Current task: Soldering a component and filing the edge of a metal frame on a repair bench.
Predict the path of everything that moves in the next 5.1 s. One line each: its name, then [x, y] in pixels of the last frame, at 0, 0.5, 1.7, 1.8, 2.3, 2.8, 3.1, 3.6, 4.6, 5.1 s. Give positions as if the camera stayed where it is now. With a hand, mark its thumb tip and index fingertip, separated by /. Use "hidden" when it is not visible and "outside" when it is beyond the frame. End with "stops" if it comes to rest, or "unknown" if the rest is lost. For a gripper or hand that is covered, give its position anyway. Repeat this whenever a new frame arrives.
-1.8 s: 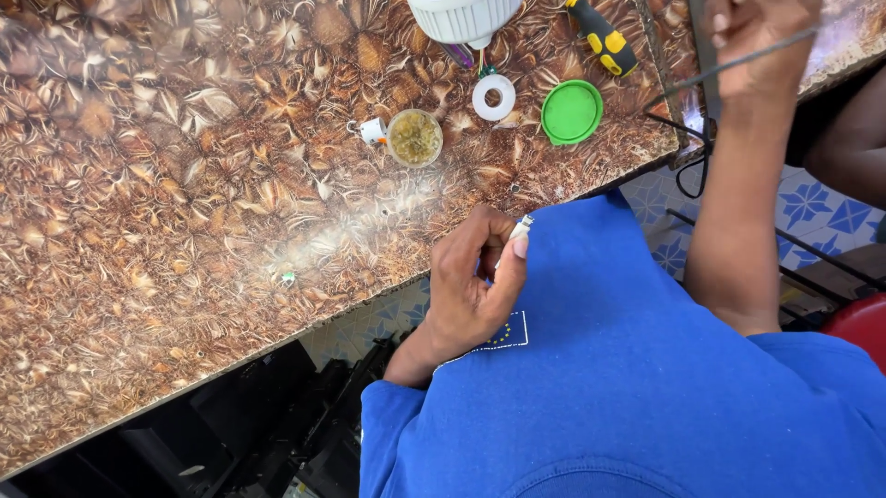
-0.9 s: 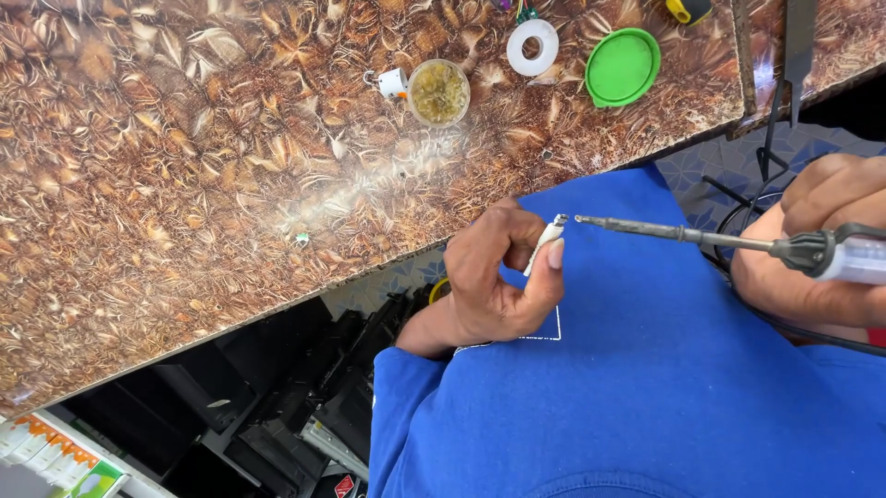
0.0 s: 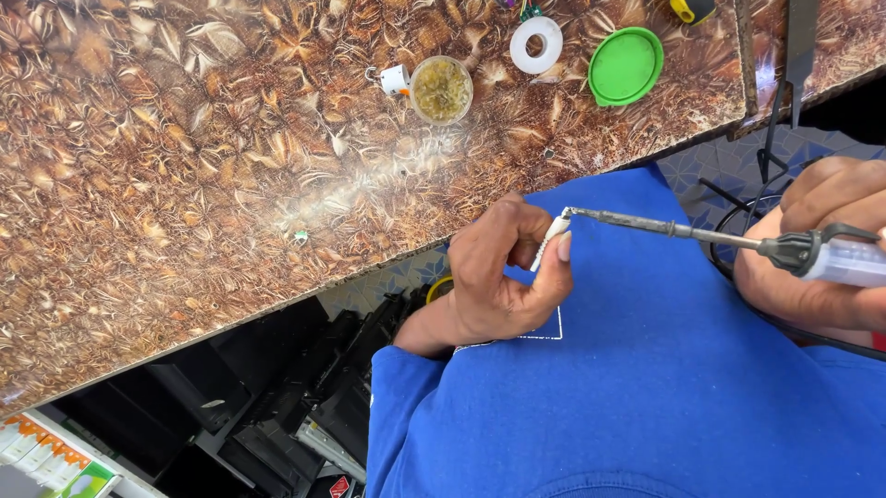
soldering iron: [792, 252] [797, 251] [791, 253] [788, 250] [784, 246] [785, 244] [786, 247] [782, 247] [820, 180] [817, 147]
small white connector plug: [556, 230] [558, 226] [560, 225] [561, 225] [557, 223] [556, 222] [556, 221] [556, 220] [472, 160] [446, 121]
left hand: [565, 236]/[547, 249] [568, 235]/[549, 247] [567, 235]/[549, 250] [566, 234]/[549, 250] [564, 233]/[547, 249] [562, 232]/[545, 247] [562, 231]/[543, 249] [561, 231]/[545, 249] [459, 171]/[488, 182] [441, 135]/[466, 132]
right hand: outside/[816, 244] outside/[814, 247] outside/[817, 244] outside/[816, 243] outside/[823, 240] outside/[824, 240] outside/[819, 242] outside/[820, 243] outside/[821, 191] outside/[824, 170]

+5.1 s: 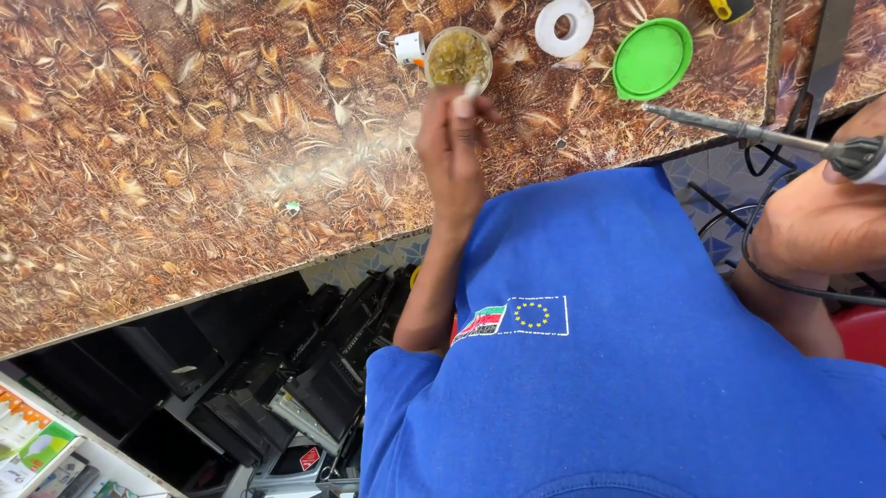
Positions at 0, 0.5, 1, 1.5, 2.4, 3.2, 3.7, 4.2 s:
soldering iron: [854, 156] [873, 159] [871, 149] [875, 141] [868, 148] outside outside outside
small white connector plug: [471, 91] [589, 82] [540, 81] [523, 83] [529, 99] [585, 105] [774, 111] [683, 99]
white solder spool: [563, 26] [569, 28] [528, 50] [505, 38] [796, 53] stops
clear tub of flux: [458, 61] [458, 61] [458, 61] [427, 48] [436, 64] stops
small white cap with hook: [408, 48] [408, 48] [408, 48] [384, 38] [408, 23] stops
left hand: [465, 105]/[489, 106] [577, 94]/[579, 90] [533, 100]/[531, 88] [518, 96]/[517, 80] [513, 109]/[542, 120] [587, 114]/[608, 126] [770, 134]/[784, 113] [696, 104]/[689, 88]
right hand: outside/[854, 181] outside/[863, 170] outside/[877, 159] outside outside outside unknown

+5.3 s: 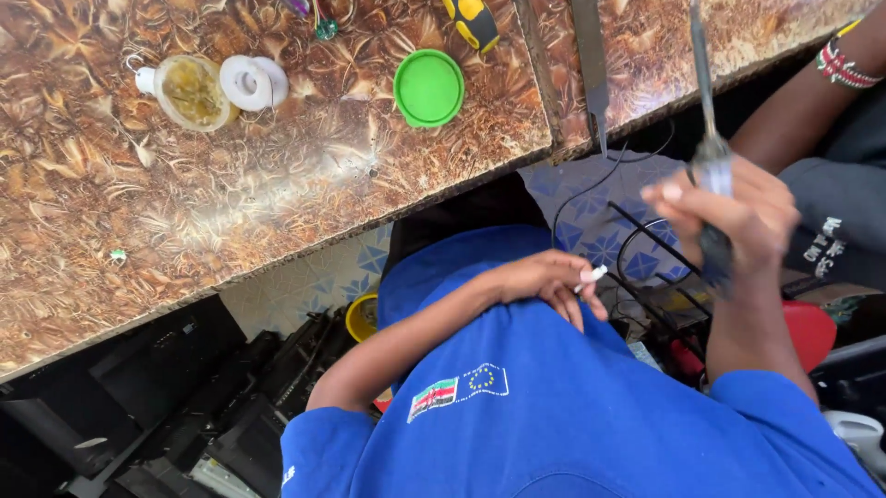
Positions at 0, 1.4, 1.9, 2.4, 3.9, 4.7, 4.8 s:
soldering iron: [712, 155] [698, 72] [721, 101] [746, 163] [607, 131] [584, 126] [584, 127]
small white connector plug: [591, 277] hidden hidden hidden [391, 227] stops
large white LED bulb with wired green board: hidden hidden hidden [380, 150] [360, 177] stops
flat metal file: [590, 55] [588, 32] [600, 99] [573, 171] [406, 222] [406, 210] [407, 210]
right hand: [657, 194]/[664, 185] [633, 121]/[643, 102] [656, 148]/[676, 134] [679, 199]/[716, 203] [566, 187]/[597, 169] [527, 182]/[556, 162] [528, 183]/[557, 163]

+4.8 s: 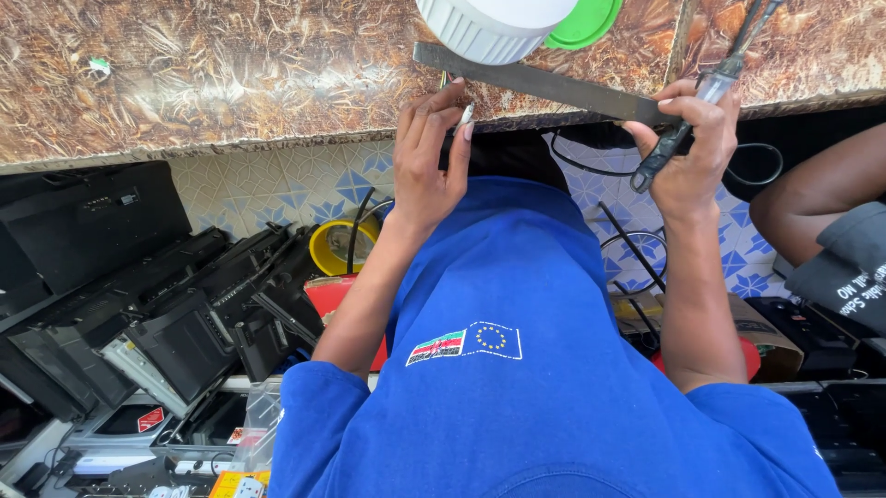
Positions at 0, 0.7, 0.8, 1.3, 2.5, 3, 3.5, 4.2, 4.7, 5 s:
soldering iron: [724, 73] [704, 77] [704, 76] [701, 81] [706, 100] [702, 77] [692, 81] [670, 92] [635, 99] [655, 96]
small white connector plug: [465, 116] [454, 131] [448, 126] [382, 72] [380, 94] [380, 94] [380, 96] [386, 137] [448, 174] [449, 172]
flat metal file: [547, 84] [528, 94] [527, 93] [524, 82] [532, 118] [536, 107] [526, 105] [527, 103] [518, 104] [522, 113]
left hand: [465, 125]/[465, 122] [454, 140]/[456, 132] [445, 134]/[448, 124] [387, 80]/[374, 78] [491, 144]/[470, 148] [460, 156]/[450, 158] [361, 95]/[381, 85] [385, 152]/[382, 123] [469, 164]/[477, 165] [477, 150]/[485, 146]
right hand: [627, 123]/[670, 108] [609, 129]/[652, 116] [608, 129]/[652, 115] [603, 124]/[645, 115] [613, 143]/[654, 137] [609, 116]/[645, 111] [603, 111]/[635, 103] [589, 119]/[620, 106] [580, 110]/[598, 105] [588, 127]/[607, 125]

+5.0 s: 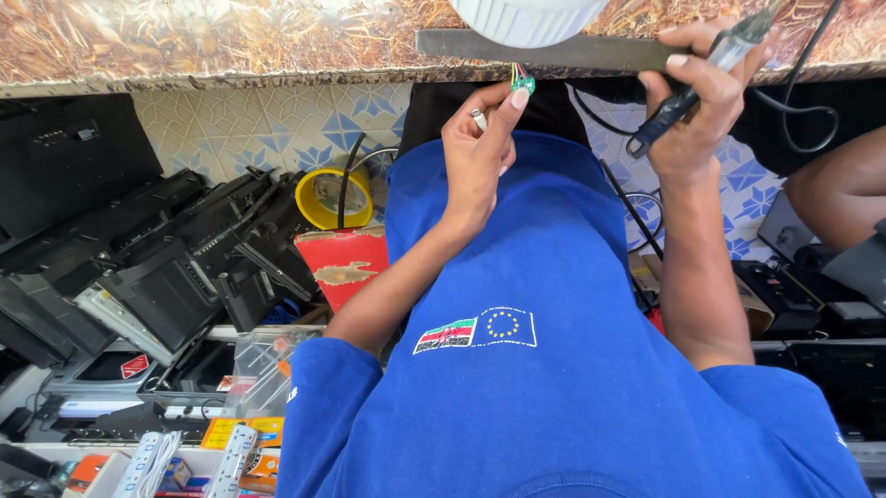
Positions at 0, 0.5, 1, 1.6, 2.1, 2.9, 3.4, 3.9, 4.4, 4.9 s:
soldering iron: [742, 39] [725, 51] [700, 38] [700, 34] [704, 34] [705, 40] [700, 34] [712, 33] stops
small white connector plug: [479, 120] [473, 120] [465, 121] [431, 139] [430, 99] [469, 122] [460, 121] [402, 103] [427, 71] [467, 117]
large white LED bulb with wired green board: [526, 18] [512, 29] [491, 35] [456, 44] [503, 36] [489, 36] [445, 38] [431, 7] outside [512, 14]
flat metal file: [570, 51] [562, 71] [553, 58] [548, 58] [562, 51] [556, 50] [556, 52] [568, 52] [587, 40] [566, 40]
left hand: [518, 96]/[525, 91] [511, 95]/[507, 95] [508, 97]/[504, 88] [466, 97]/[442, 89] [463, 66]/[445, 38] [510, 98]/[514, 93] [503, 100]/[498, 87] [464, 76]/[405, 27] [478, 36]/outside [504, 83]/[512, 95]
right hand: [650, 74]/[674, 73] [640, 84]/[663, 87] [615, 70]/[635, 64] [612, 70]/[634, 62] [612, 70]/[639, 49] [608, 76]/[636, 57] [607, 69]/[633, 50] [614, 64]/[645, 46] [614, 58]/[648, 39] [611, 65]/[646, 43]

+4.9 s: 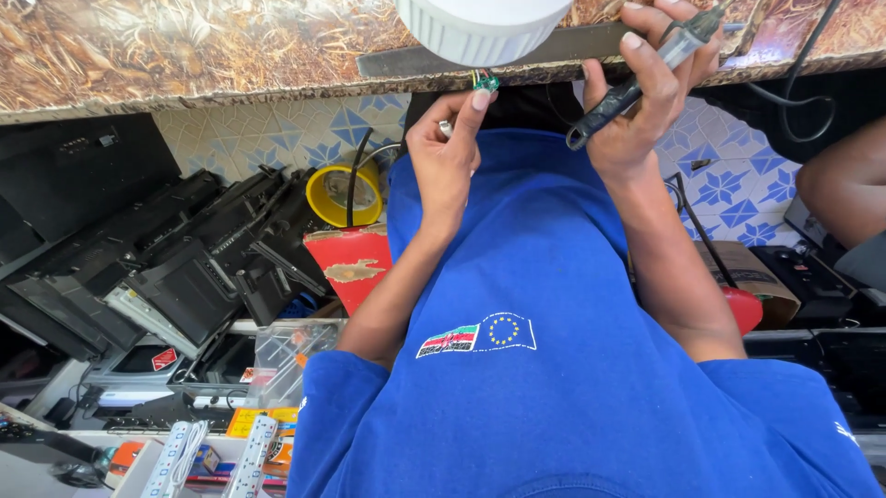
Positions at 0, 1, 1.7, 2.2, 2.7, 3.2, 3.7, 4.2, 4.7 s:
soldering iron: [694, 33] [769, 50] [768, 46] [764, 49] [739, 50] [704, 47] [683, 46] [694, 39] [724, 43]
small white connector plug: [446, 129] [503, 124] [498, 123] [495, 126] [497, 122] [494, 121] [482, 129] [393, 132] [433, 109]
large white LED bulb with wired green board: [482, 25] [495, 44] [526, 42] [489, 43] [474, 46] [456, 47] [397, 69] [424, 41] [570, 42]
flat metal file: [540, 48] [590, 60] [597, 56] [590, 54] [585, 58] [573, 65] [566, 60] [569, 61] [497, 76]
left hand: [480, 94]/[491, 104] [535, 106]/[537, 100] [545, 99]/[549, 91] [542, 97]/[546, 94] [543, 94]/[547, 99] [540, 96]/[539, 103] [529, 102]/[516, 81] [448, 98]/[373, 52] [491, 74]/[454, 19]
right hand: [589, 71]/[621, 49] [656, 80]/[695, 65] [664, 71]/[700, 56] [660, 68]/[693, 55] [651, 60]/[680, 55] [628, 78]/[648, 65] [611, 67]/[630, 54] [615, 55]/[637, 50] [609, 70]/[662, 48]

